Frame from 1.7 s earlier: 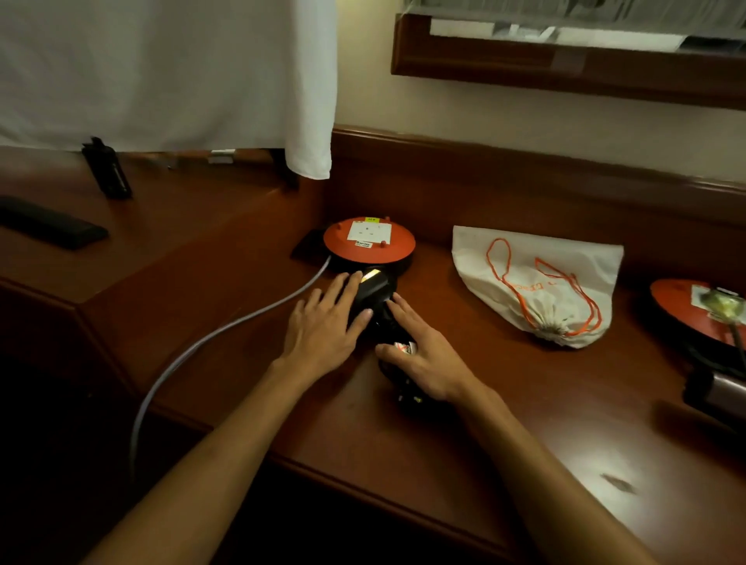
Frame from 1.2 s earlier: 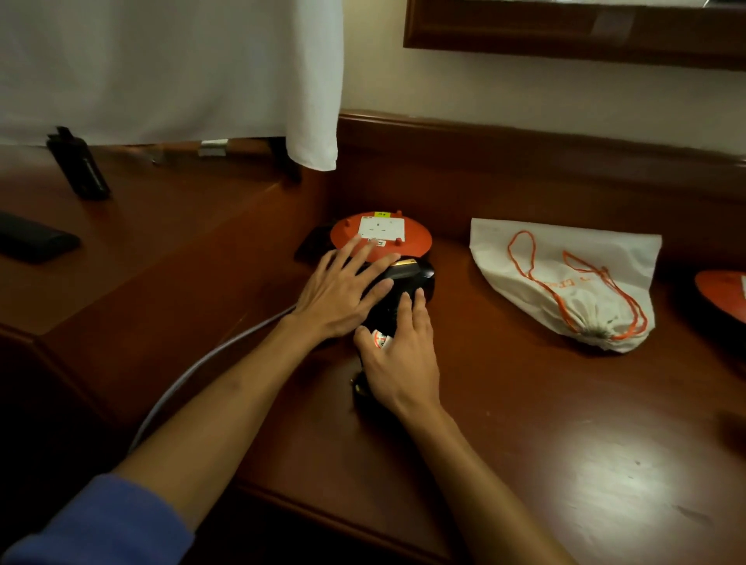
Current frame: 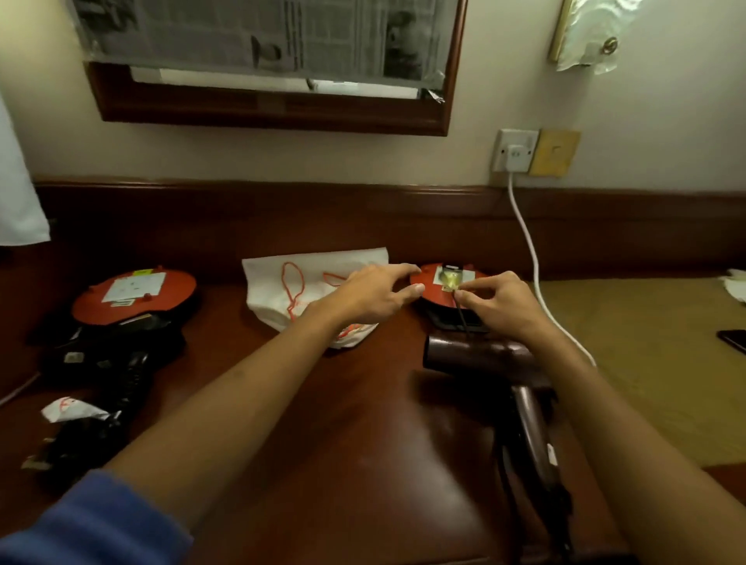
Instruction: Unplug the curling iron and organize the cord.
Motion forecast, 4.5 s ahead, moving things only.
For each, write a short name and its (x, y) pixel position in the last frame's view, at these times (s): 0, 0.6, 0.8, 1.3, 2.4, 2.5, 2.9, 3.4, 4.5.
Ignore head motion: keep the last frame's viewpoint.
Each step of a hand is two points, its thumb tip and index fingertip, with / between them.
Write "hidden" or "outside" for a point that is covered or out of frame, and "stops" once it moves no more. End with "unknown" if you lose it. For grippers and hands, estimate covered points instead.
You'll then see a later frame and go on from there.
metallic mauve hair dryer with cord: (516, 373) (516, 373) (516, 373) (516, 373) (516, 373) (516, 373) (515, 366) (452, 352) (309, 352)
left hand: (422, 286)/(418, 270) (459, 271)/(456, 263) (459, 274)/(456, 264) (436, 281)/(437, 268) (409, 311)/(412, 299) (436, 336)/(436, 315) (448, 373)/(452, 338) (414, 401)/(423, 328) (331, 330)/(336, 329)
right hand: (456, 294)/(456, 291) (466, 279)/(463, 282) (471, 279)/(465, 271) (437, 268)/(456, 276) (406, 298)/(425, 299) (431, 303)/(442, 293) (514, 429)/(533, 390) (485, 400)/(486, 364) (336, 352)/(336, 336)

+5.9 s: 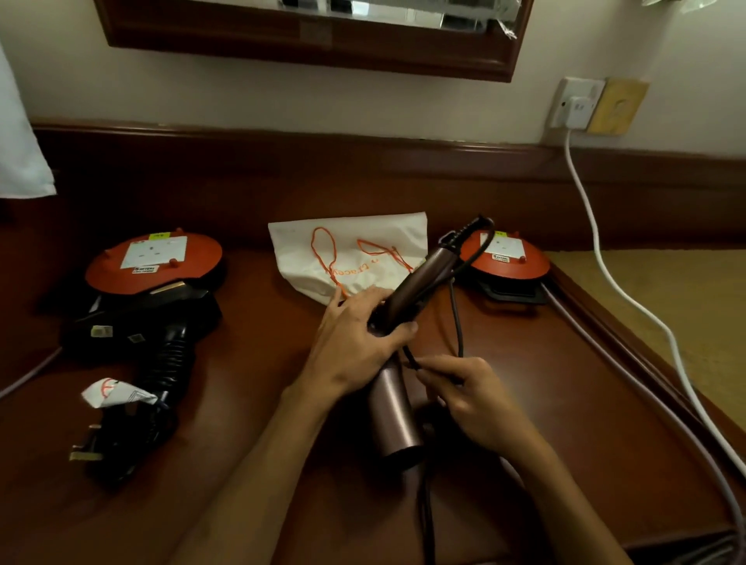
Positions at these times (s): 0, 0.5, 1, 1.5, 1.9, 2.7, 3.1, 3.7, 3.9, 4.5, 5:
metallic mauve hair dryer with cord: (385, 330) (378, 343) (396, 367) (381, 364) (378, 368) (373, 371) (368, 368) (359, 400) (365, 396) (366, 378) (366, 415)
left hand: (412, 322)/(400, 300) (412, 352)/(407, 291) (445, 376)/(433, 307) (421, 368)/(434, 332) (427, 382)/(432, 341) (441, 374)/(447, 333) (414, 368)/(424, 328) (409, 401)/(433, 356) (420, 399)/(425, 366) (414, 375)/(428, 338) (410, 422)/(437, 368)
right hand: (422, 370)/(401, 363) (458, 388)/(475, 408) (449, 289)/(476, 307) (445, 408)/(456, 440) (449, 380)/(452, 380) (442, 326)/(445, 346) (466, 431)/(448, 446) (444, 359)/(470, 366) (422, 351)/(441, 347) (455, 375)/(429, 362) (461, 411)/(467, 413)

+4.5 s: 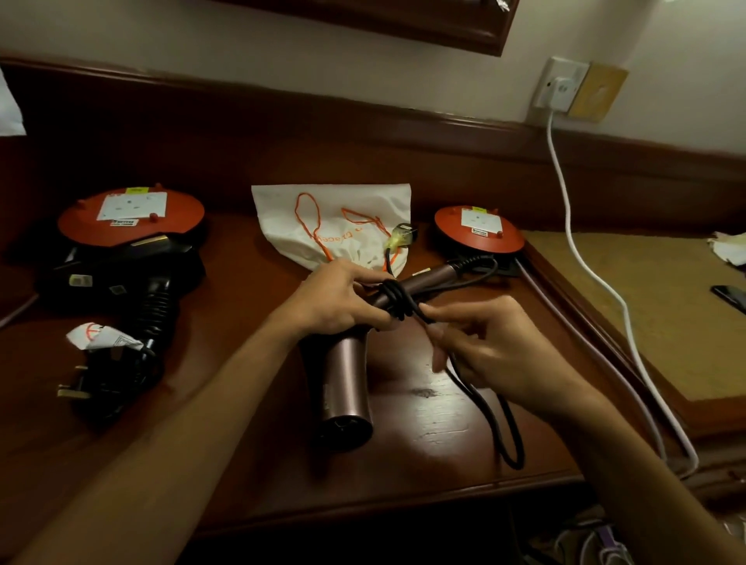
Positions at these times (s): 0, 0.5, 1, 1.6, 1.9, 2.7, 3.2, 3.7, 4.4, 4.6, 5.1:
metallic mauve hair dryer with cord: (353, 317) (348, 349) (356, 351) (332, 313) (327, 320) (313, 321) (319, 350) (320, 358) (316, 318) (304, 314) (300, 315)
left hand: (394, 329)/(409, 296) (389, 370)/(416, 324) (404, 368)/(419, 319) (362, 333)/(384, 280) (363, 339)/(387, 282) (349, 331)/(376, 274) (378, 355)/(396, 307) (411, 354)/(388, 305) (385, 312)/(374, 286) (369, 313)/(367, 279) (378, 289)/(368, 280)
right hand: (432, 327)/(409, 314) (435, 366)/(441, 365) (427, 320)/(435, 338) (404, 337)/(402, 364) (402, 342)/(387, 346) (394, 346)/(376, 326) (404, 330)/(409, 336) (380, 335)/(390, 338) (386, 309)/(389, 332) (387, 325)/(365, 307) (384, 328)/(370, 309)

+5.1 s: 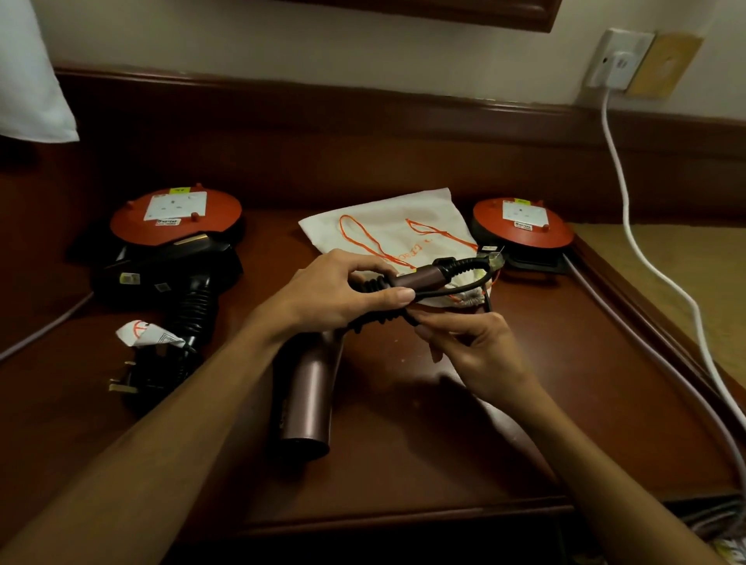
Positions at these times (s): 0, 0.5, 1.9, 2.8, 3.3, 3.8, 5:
metallic mauve hair dryer with cord: (336, 315) (329, 320) (333, 315) (331, 339) (339, 338) (334, 328) (317, 311)
left hand: (418, 288)/(405, 278) (401, 276)/(390, 282) (426, 317)/(417, 284) (431, 368)/(417, 327) (437, 346)/(426, 290) (435, 330)/(419, 297) (402, 262)/(380, 257)
right hand: (423, 329)/(408, 309) (425, 326)/(406, 303) (440, 336)/(413, 308) (438, 348)/(432, 354) (425, 298)/(435, 309) (441, 332)/(416, 311) (450, 295)/(450, 273)

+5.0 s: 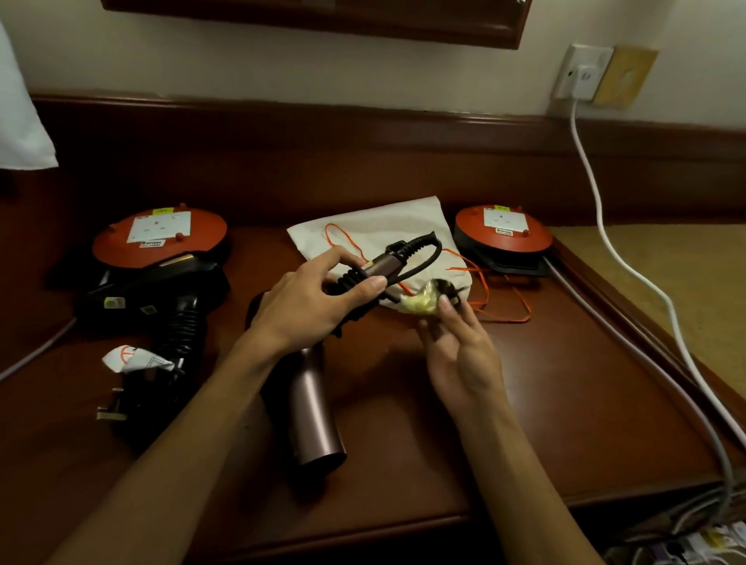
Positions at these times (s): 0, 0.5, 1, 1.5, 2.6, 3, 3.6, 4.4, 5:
metallic mauve hair dryer with cord: (308, 326) (318, 329) (325, 331) (324, 328) (324, 326) (310, 345) (316, 341) (548, 326) (586, 311)
left hand: (389, 275)/(367, 270) (407, 286)/(374, 277) (407, 279)/(371, 276) (410, 267)/(384, 271) (404, 258)/(402, 260) (418, 303)/(405, 313) (328, 352)/(283, 283) (530, 341)/(531, 284) (561, 300)/(548, 260)
right hand: (437, 303)/(436, 281) (423, 287)/(426, 279) (429, 290)/(437, 273) (435, 293)/(427, 265) (428, 296)/(421, 272) (424, 374)/(430, 295) (338, 361)/(321, 284) (543, 352)/(559, 291) (581, 334)/(612, 278)

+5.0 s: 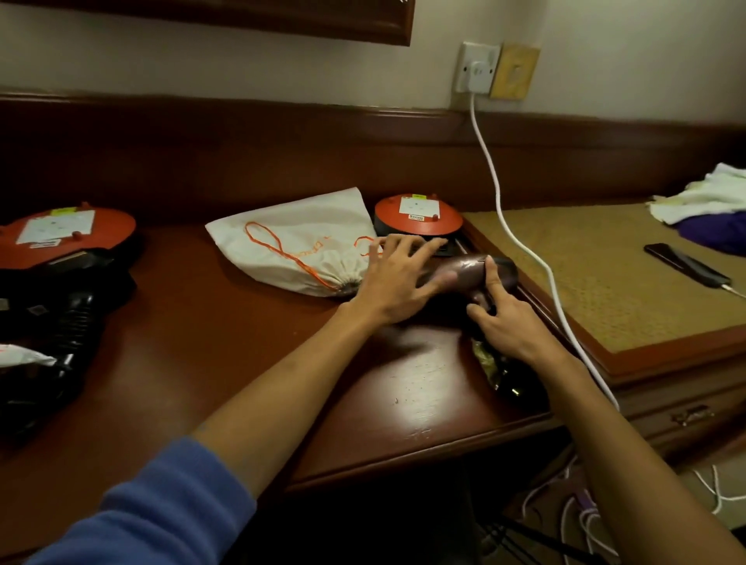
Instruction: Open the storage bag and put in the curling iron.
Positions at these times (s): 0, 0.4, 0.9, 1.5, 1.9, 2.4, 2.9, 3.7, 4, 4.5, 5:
white bag with orange drawstring: (300, 240) (291, 241) (236, 233) (237, 237) (232, 235) (232, 236) (230, 238) (226, 241) (229, 241) (225, 241) (229, 251)
left hand: (449, 274)/(440, 240) (326, 277)/(312, 265) (242, 285)/(238, 272) (232, 286)/(242, 288) (226, 280)/(238, 274) (198, 281)/(207, 272) (200, 281)/(221, 262) (178, 285)/(178, 250) (167, 289)/(175, 253) (135, 283)/(131, 258) (140, 294)/(123, 258)
right hand: (468, 304)/(493, 252) (391, 276)/(411, 250) (248, 284)/(259, 279) (261, 274)/(262, 275) (277, 269)/(264, 262) (283, 261)/(275, 251) (290, 258)/(286, 238) (307, 256)/(299, 243) (311, 255)/(310, 237) (320, 253)/(317, 241) (318, 258)/(317, 250)

